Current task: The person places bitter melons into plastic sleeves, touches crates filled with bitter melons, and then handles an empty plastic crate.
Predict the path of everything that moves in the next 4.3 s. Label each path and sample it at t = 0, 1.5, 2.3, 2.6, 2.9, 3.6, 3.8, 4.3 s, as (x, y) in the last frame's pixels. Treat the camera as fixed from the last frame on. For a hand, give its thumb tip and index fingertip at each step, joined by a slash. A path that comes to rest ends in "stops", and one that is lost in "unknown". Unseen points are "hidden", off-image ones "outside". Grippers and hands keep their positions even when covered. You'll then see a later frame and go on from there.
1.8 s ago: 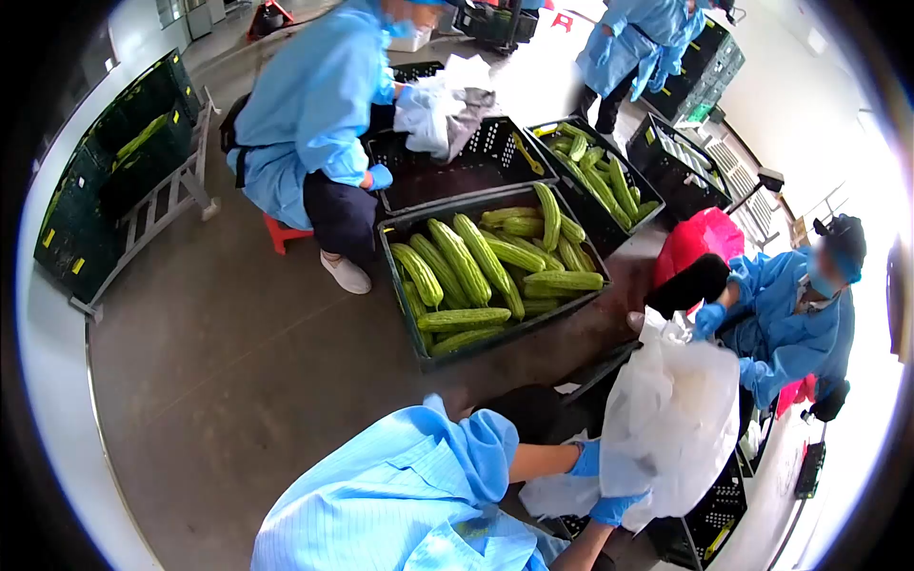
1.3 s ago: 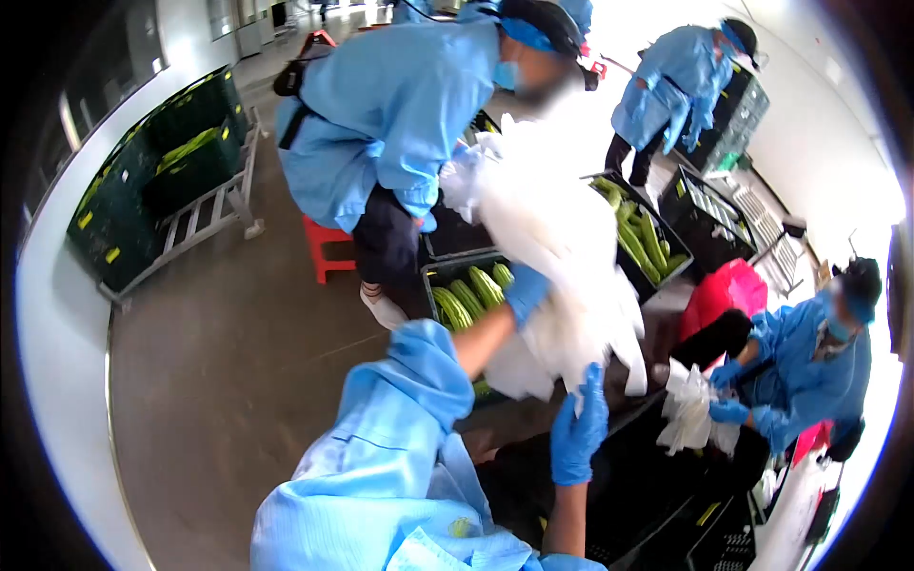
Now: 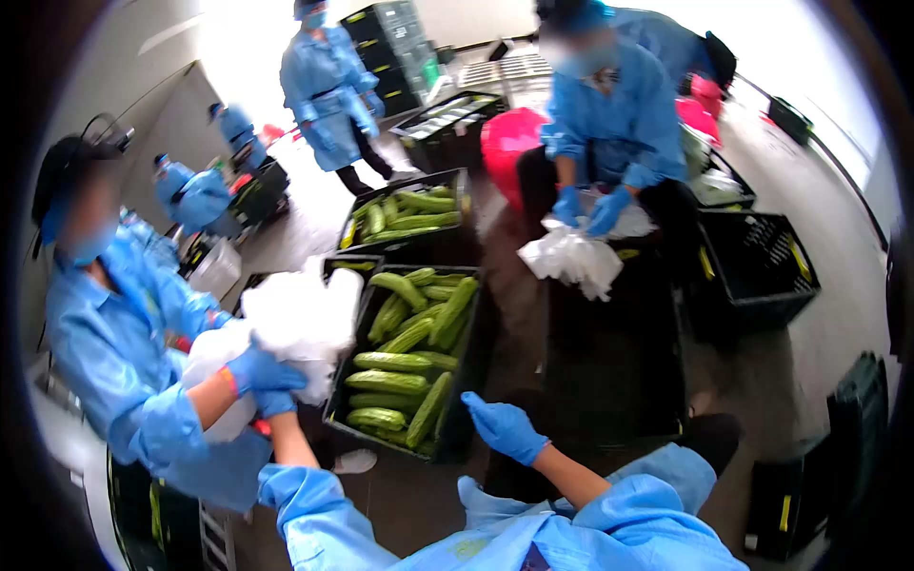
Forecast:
left hand: (257, 356)/(269, 343) (456, 409)/(446, 420) stops
right hand: (476, 419)/(468, 395) (631, 418)/(633, 426) stops

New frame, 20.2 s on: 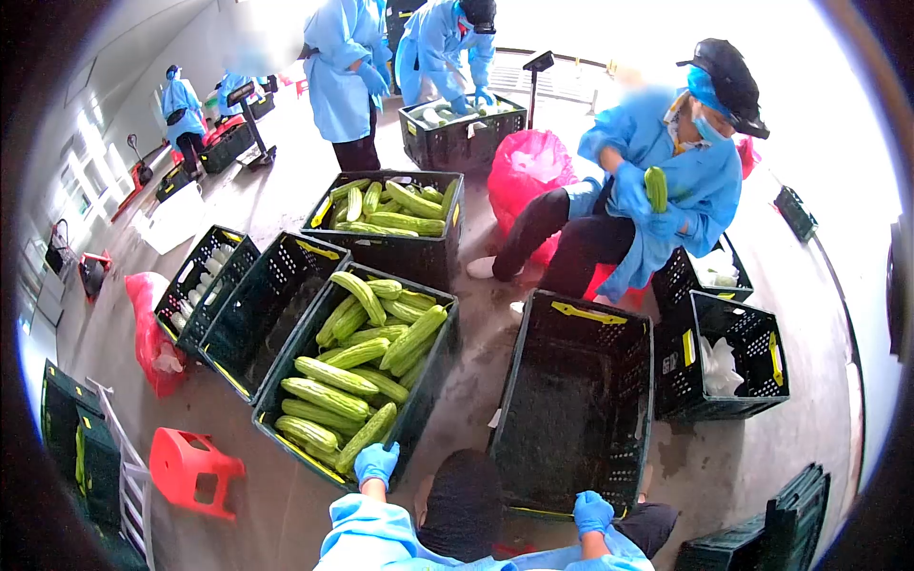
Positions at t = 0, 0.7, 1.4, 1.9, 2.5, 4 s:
empty black plastic crate: (574, 407) (574, 407) (574, 407) (566, 418) (576, 414) (553, 465)
left hand: (397, 444)/(384, 454) (397, 444)/(386, 455) (392, 446)/(385, 454) (396, 441)/(386, 454) (391, 410)/(390, 405) (554, 510)/(559, 488)
right hand: (582, 494)/(584, 503) (583, 494)/(585, 502) (575, 495)/(581, 497) (576, 516)/(564, 516) (563, 510)/(557, 512) (657, 493)/(654, 493)

